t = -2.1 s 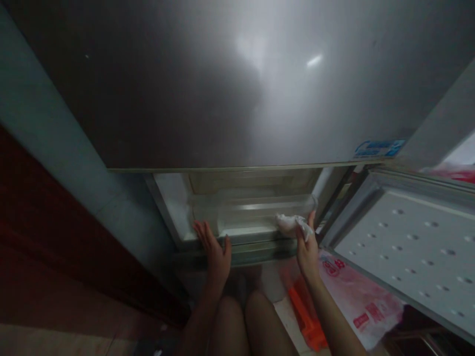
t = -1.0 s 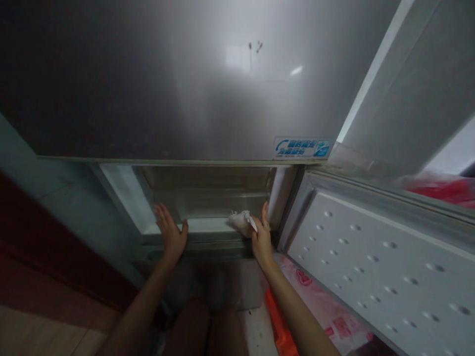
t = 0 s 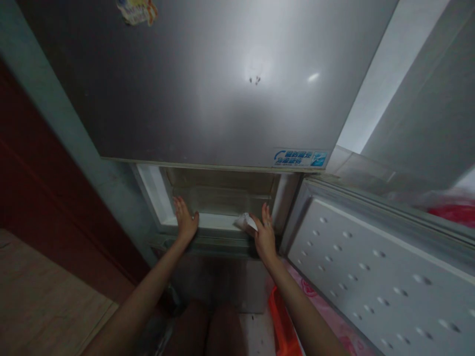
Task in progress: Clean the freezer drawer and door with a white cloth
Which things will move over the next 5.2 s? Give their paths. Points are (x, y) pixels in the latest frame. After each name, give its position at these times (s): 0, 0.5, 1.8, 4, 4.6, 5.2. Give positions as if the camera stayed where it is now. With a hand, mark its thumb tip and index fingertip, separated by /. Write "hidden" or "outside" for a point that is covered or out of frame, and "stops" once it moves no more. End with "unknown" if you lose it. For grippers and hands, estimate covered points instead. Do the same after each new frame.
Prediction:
white cloth: (246, 223) (248, 221) outside (311, 194) (315, 205) outside
clear plastic freezer drawer: (221, 196) (214, 197) (208, 205) stops
freezer door with dimpled white lining: (379, 272) (379, 272) (379, 272) (446, 326) (458, 341) outside
left hand: (198, 211)/(180, 196) (200, 213)/(183, 197) outside (314, 217)/(326, 192) (315, 226)/(344, 198) unknown
right hand: (260, 228)/(249, 214) (257, 224)/(249, 216) outside unknown

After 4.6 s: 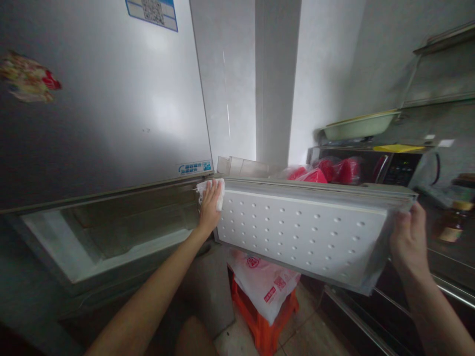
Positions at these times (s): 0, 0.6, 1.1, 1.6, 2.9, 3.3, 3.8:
white cloth: (212, 192) (268, 214) (308, 234) (207, 189) (265, 213) (209, 188) (214, 218)
freezer door with dimpled white lining: (297, 232) (298, 244) (303, 254) (305, 255) (303, 252) (305, 252) (301, 250)
left hand: (218, 205)/(222, 183) (274, 229)/(288, 205) (312, 248)/(337, 230) (212, 202)/(215, 181) (267, 226)/(283, 207) (214, 197)/(209, 177) (218, 222)/(210, 207)
right hand: (402, 213)/(404, 197) (434, 243)/(426, 215) (447, 264)/(454, 234) (452, 272)/(461, 235) outside/(422, 238) (465, 272)/(426, 240) (466, 274)/(427, 240)

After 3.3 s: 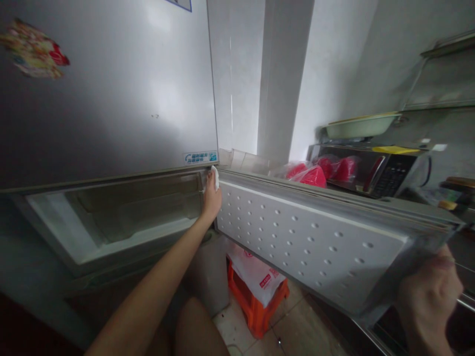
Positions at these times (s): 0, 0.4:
white cloth: (214, 178) (216, 208)
left hand: (219, 187)/(214, 168) (220, 212)/(212, 197)

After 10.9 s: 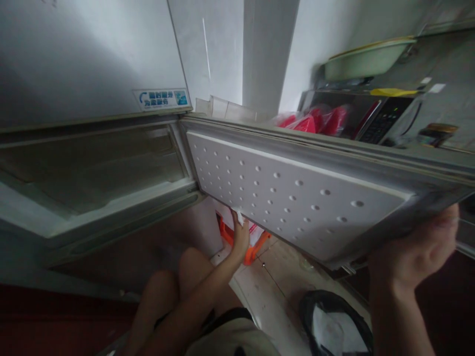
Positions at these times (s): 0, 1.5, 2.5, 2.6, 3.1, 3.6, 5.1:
white cloth: hidden (230, 212) (296, 273) (299, 275) (315, 284) (253, 243) (393, 251)
freezer door with dimpled white lining: (286, 191) (280, 192) (275, 187) (274, 187) (274, 186) (273, 191) (270, 200)
right hand: (467, 227)/(436, 184) (457, 230)/(450, 188) (445, 225)/(454, 189) (443, 225)/(456, 189) (441, 224)/(457, 190) (442, 227)/(451, 194) outside/(450, 224)

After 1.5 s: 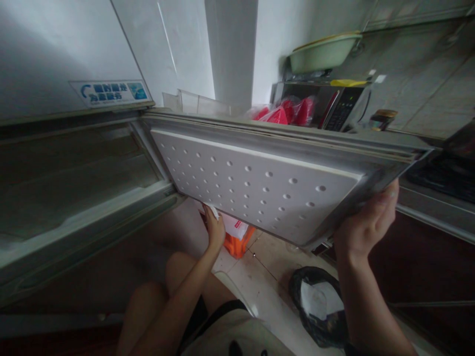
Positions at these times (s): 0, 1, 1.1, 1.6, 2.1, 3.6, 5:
white cloth: (212, 211) (280, 257) (282, 258) (296, 264) (237, 237) (346, 222) (340, 211)
freezer door with dimpled white lining: (254, 183) (249, 179) (248, 179) (248, 179) (247, 183) (244, 192) hidden
left hand: (219, 214)/(204, 201) (282, 259)/(304, 254) (285, 260)/(307, 260) (303, 265)/(320, 269) (233, 244)/(250, 238) (353, 245)/(394, 215) (336, 228)/(381, 206)
right hand: (392, 195)/(386, 161) (384, 193)/(389, 162) (383, 193)/(390, 162) (382, 193)/(391, 163) (382, 196)/(387, 167) (425, 238)/(388, 192) unknown

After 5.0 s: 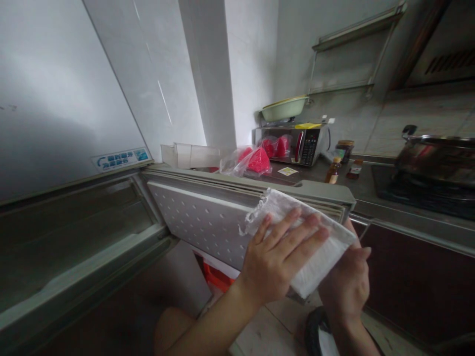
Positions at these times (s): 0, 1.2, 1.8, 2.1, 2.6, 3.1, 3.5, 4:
white cloth: (301, 237) (290, 251) (182, 198) (243, 218) (298, 211) (302, 217) (292, 250) (285, 268)
freezer door with dimpled white lining: hidden (227, 228) (231, 233) (228, 231) (225, 220) (225, 217) stops
left hand: (301, 253)/(325, 229) (287, 270)/(306, 238) (191, 215)/(190, 187) (250, 231)/(262, 202) (301, 235)/(334, 222) (306, 237)/(339, 231) (300, 267)/(325, 262) (294, 288)/(307, 284)

